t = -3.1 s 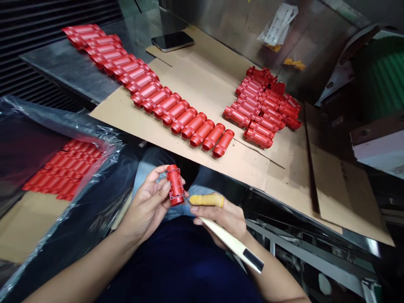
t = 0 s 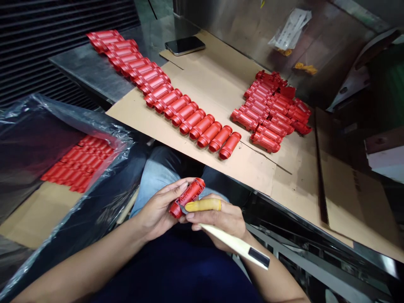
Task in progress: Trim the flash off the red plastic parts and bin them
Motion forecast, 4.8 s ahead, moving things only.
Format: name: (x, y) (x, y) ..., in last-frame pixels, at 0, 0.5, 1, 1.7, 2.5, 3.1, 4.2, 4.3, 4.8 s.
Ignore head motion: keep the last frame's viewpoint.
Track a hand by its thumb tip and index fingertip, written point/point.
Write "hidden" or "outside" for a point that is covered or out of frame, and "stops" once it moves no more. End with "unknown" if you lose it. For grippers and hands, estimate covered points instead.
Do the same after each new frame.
red plastic half-cylinder part: (187, 198) (186, 198) (190, 200) (180, 185) (179, 188) (179, 187) (179, 192) (179, 191) (179, 197)
cream utility knife: (229, 241) (229, 239) (232, 238) (235, 237) (237, 239) (233, 246) (235, 240) (234, 243) (227, 248)
left hand: (190, 183)/(199, 181) (189, 183)/(198, 180) (193, 185)/(201, 183) (184, 190)/(177, 172) (183, 193)/(176, 175) (182, 190)/(175, 176) (187, 198)/(173, 183) (188, 198)/(173, 184) (191, 204)/(178, 190)

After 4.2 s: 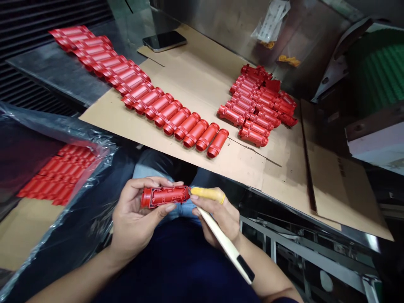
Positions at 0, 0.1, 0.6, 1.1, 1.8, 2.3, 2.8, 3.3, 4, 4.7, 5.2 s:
red plastic half-cylinder part: (165, 196) (165, 196) (165, 202) (170, 193) (233, 188) (200, 193) (198, 196) (199, 197) (200, 208) (193, 199) (196, 203)
cream utility knife: (223, 241) (223, 244) (217, 248) (250, 210) (306, 241) (257, 236) (250, 237) (262, 236) (263, 216) (261, 218) (256, 228)
left hand: (175, 201)/(158, 188) (175, 202)/(159, 189) (179, 208)/(162, 195) (175, 197)/(166, 180) (244, 187)/(239, 161) (206, 197)/(202, 178) (203, 200)/(200, 182) (201, 201)/(199, 181) (201, 207)/(204, 186) (193, 201)/(195, 177) (197, 203)/(200, 181)
right hand: (197, 211)/(193, 197) (195, 212)/(191, 198) (193, 212)/(188, 200) (222, 190)/(221, 184) (266, 199)/(270, 193) (222, 205)/(222, 198) (215, 206)/(215, 198) (222, 205)/(219, 199) (223, 199)/(219, 197) (222, 200)/(219, 198) (216, 206)/(215, 198)

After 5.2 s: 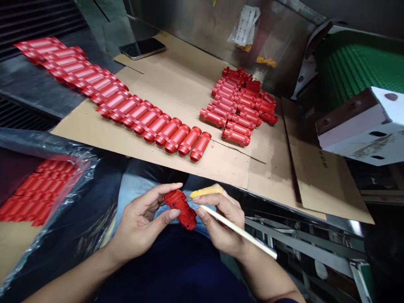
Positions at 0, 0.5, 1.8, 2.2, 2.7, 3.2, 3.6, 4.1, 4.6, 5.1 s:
red plastic half-cylinder part: (181, 209) (178, 204) hidden (179, 201) (196, 174) (210, 150) stops
red plastic half-cylinder part: (213, 119) (213, 119) (213, 119) (213, 119) (213, 119) (214, 109) (175, 203) (172, 201) (175, 196) (170, 193)
cream utility knife: (235, 228) (226, 246) (214, 253) (242, 201) (292, 213) (292, 212) (234, 199) (220, 198) (221, 205) (214, 232)
right hand: (197, 210)/(194, 202) (195, 211)/(191, 204) (191, 214)/(185, 207) (228, 216)/(220, 211) (269, 203)/(261, 197) (270, 200)/(259, 205) (194, 207)/(198, 200) (187, 199)/(193, 204) (190, 194)/(193, 203) (182, 206)/(181, 213)

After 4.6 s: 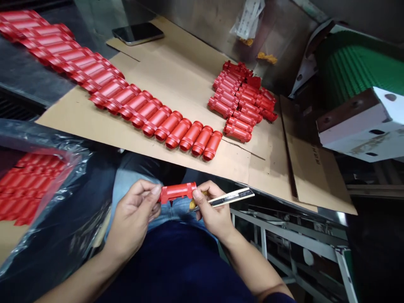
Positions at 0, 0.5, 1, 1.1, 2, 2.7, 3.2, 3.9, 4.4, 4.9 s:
red plastic half-cylinder part: (177, 192) (172, 189) (166, 188) (167, 190) (164, 188) (162, 191) (161, 190) (166, 192) stops
cream utility knife: (224, 199) (218, 226) (223, 241) (220, 238) (219, 238) (217, 243) (218, 244) (227, 226) (226, 233) (222, 244)
left hand: (162, 188)/(161, 193) (172, 184)/(171, 184) (162, 185)/(162, 173) (163, 185)/(162, 174) (162, 189)/(153, 177) (162, 193)/(153, 183) (161, 194)/(149, 184) (165, 196)/(156, 183) (161, 195)/(152, 182) (163, 191)/(156, 181)
right hand: (194, 189)/(196, 198) (185, 202)/(184, 208) (192, 223)/(187, 212) (188, 225)/(183, 215) (193, 215)/(187, 205) (190, 216)/(184, 205) (191, 216)/(187, 206) (194, 208)/(190, 204) (194, 214)/(190, 207) (191, 215)/(184, 209)

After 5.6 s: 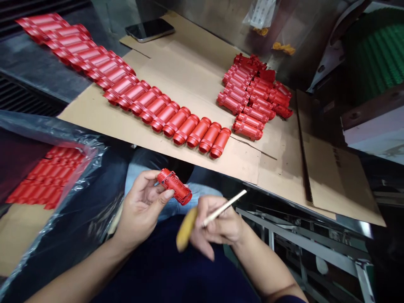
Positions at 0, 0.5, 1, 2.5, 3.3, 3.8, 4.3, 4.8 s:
red plastic half-cylinder part: (175, 187) (174, 192) (175, 192) (175, 194) (176, 195) (176, 196) (178, 193) (175, 196)
cream utility knife: (222, 210) (219, 239) (216, 243) (218, 238) (217, 237) (220, 239) (231, 265) (220, 245)
left hand: (173, 190)/(165, 178) (178, 200)/(172, 192) (179, 200)/(173, 193) (176, 183)/(187, 172) stops
right hand: (209, 230)/(202, 223) (188, 211)/(184, 202) (188, 209)/(184, 200) (179, 225)/(172, 218) (179, 224)/(173, 220) (182, 227)/(176, 223) (174, 295)/(177, 277) (180, 231)/(173, 221)

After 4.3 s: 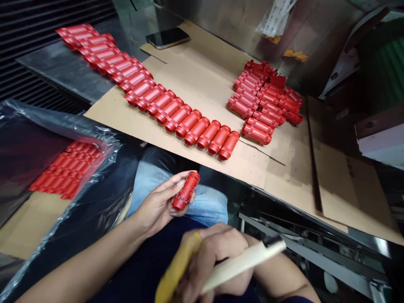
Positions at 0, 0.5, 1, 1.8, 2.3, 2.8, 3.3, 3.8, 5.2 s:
red plastic half-cylinder part: (186, 191) (184, 194) (186, 198) (186, 200) (185, 190) (175, 184) (174, 186) (173, 186) (177, 191)
cream utility knife: (239, 265) (228, 245) (227, 247) (228, 245) (230, 240) (232, 234) (232, 236) (230, 243) (236, 238)
left hand: (186, 181)/(195, 174) (185, 181)/(195, 173) (187, 186)/(200, 181) (188, 187)/(199, 183) (186, 179)/(196, 176) (180, 188)/(174, 172) (177, 191)/(171, 175) (177, 190)/(170, 176) (177, 196)/(174, 178)
right hand: (184, 287)/(185, 271) (189, 228)/(183, 217) (190, 230)/(181, 212) (188, 223)/(180, 209) unknown

